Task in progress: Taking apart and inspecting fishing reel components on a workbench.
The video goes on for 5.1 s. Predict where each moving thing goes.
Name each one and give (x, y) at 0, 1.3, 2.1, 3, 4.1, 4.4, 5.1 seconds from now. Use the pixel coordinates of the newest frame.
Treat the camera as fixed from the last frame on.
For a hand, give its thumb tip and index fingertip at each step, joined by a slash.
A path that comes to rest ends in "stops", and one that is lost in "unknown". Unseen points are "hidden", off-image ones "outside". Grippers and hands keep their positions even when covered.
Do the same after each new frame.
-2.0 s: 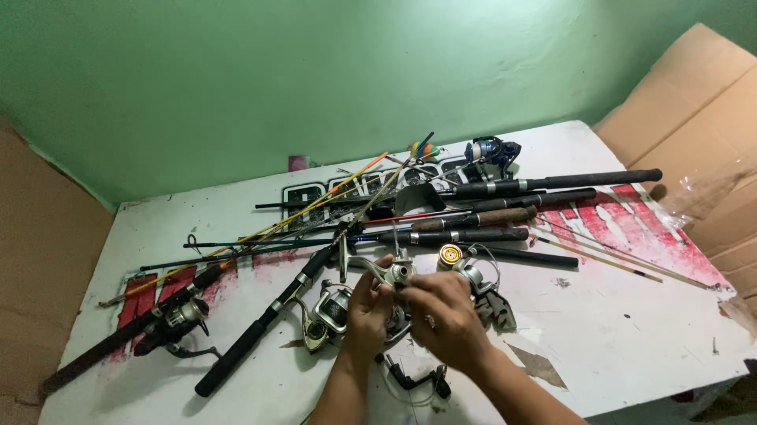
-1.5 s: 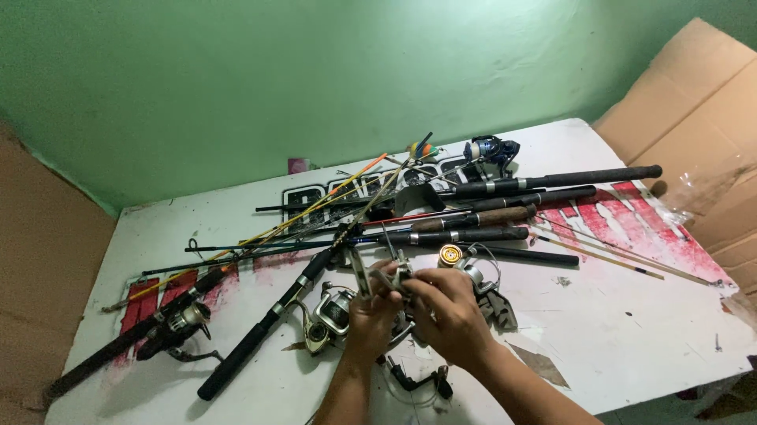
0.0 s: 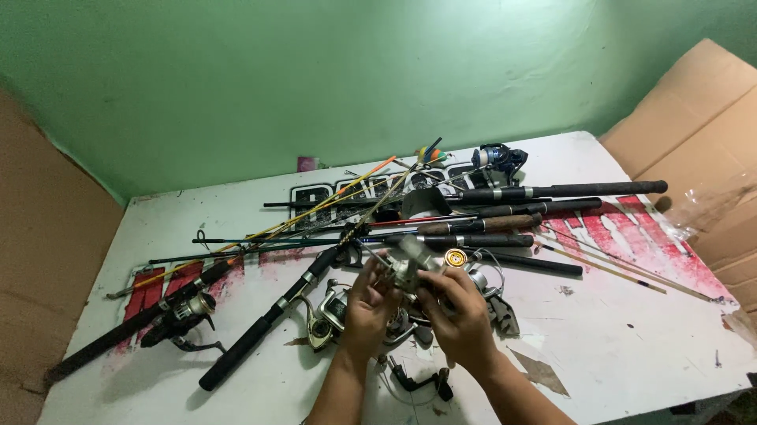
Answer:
silver spinning reel body: (405, 272) (401, 280) (404, 287) (401, 285) (400, 280) (399, 273) (395, 271)
left hand: (400, 290)/(382, 249) (401, 291)/(398, 267) (402, 289)/(406, 271) (394, 286)/(402, 268) (404, 297)/(398, 265) (400, 294)/(393, 257) (397, 288)/(389, 257)
right hand: (421, 296)/(421, 276) (429, 286)/(420, 273) (425, 295)/(419, 277) (428, 301)/(415, 278) (418, 302)/(416, 278) (414, 302)/(410, 280) (412, 308)/(405, 289)

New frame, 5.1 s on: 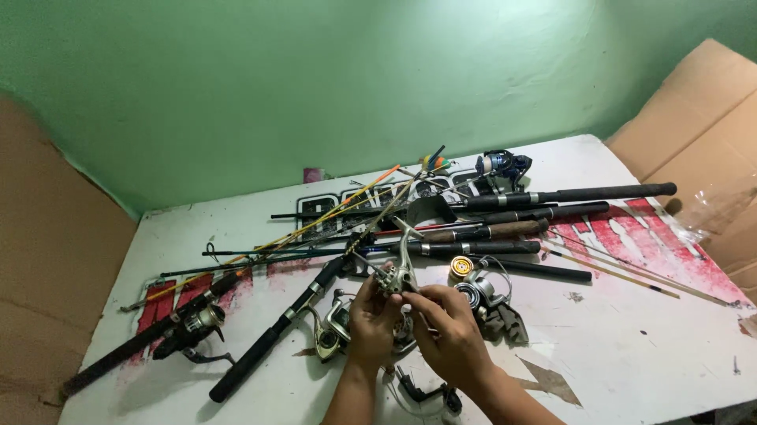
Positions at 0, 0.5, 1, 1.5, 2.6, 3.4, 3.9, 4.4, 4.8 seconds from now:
right hand: (415, 316)/(408, 296) (415, 311)/(412, 295) (423, 312)/(418, 291) (418, 309)/(414, 285) (418, 319)/(408, 300) (424, 311)/(420, 290) stops

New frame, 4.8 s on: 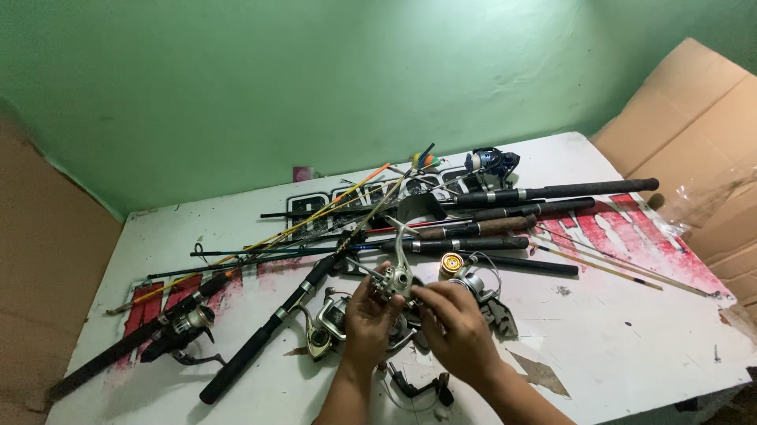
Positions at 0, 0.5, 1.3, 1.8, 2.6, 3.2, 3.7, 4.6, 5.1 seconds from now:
silver spinning reel body: (396, 279) (397, 279) (403, 284) (379, 290) (394, 287) (397, 284) (394, 288) (401, 283) (401, 282)
small dark cleaning brush: (433, 312) (432, 309) (435, 317) (413, 312) (427, 312) (430, 309) (429, 312) (441, 315) (443, 310)
left hand: (403, 301)/(391, 265) (404, 300)/(393, 265) (405, 304)/(397, 269) (385, 309)/(371, 278) (396, 305)/(385, 270) (404, 301)/(387, 269) (403, 306)/(387, 274) (406, 302)/(393, 265) (408, 302)/(394, 264)
right hand: (421, 311)/(415, 290) (424, 312)/(417, 287) (431, 322)/(419, 300) (410, 317)/(398, 296) (417, 316)/(411, 295) (417, 313)/(415, 290) (417, 314)/(413, 294) (425, 315)/(420, 295) (429, 308)/(424, 285)

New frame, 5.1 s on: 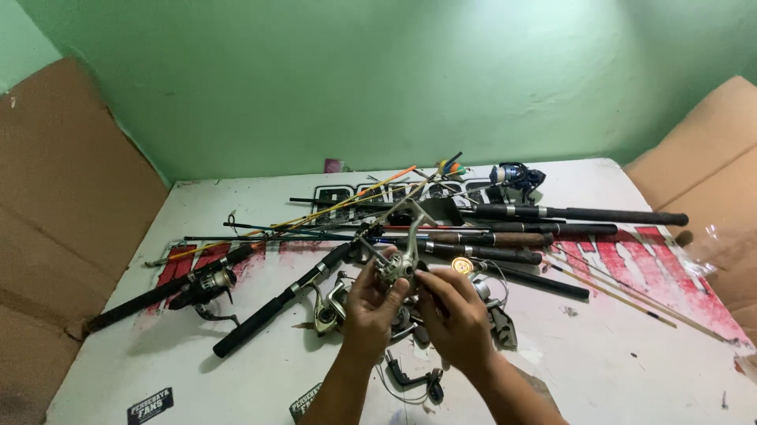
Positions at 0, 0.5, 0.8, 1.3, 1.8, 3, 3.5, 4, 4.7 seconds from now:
small dark cleaning brush: (435, 299) (430, 306) (427, 307) (429, 309) (433, 311) (418, 301) stops
left hand: (403, 286)/(396, 250) (404, 288)/(396, 254) (398, 284)/(390, 254) (401, 293)/(386, 254) (408, 291)/(390, 253) (386, 283)/(382, 259) (391, 285)/(387, 257) stops
right hand: (422, 296)/(420, 272) (414, 300)/(413, 284) (415, 307)/(414, 282) (418, 310)/(415, 293) (419, 308)/(417, 288) (411, 305)/(402, 278) stops

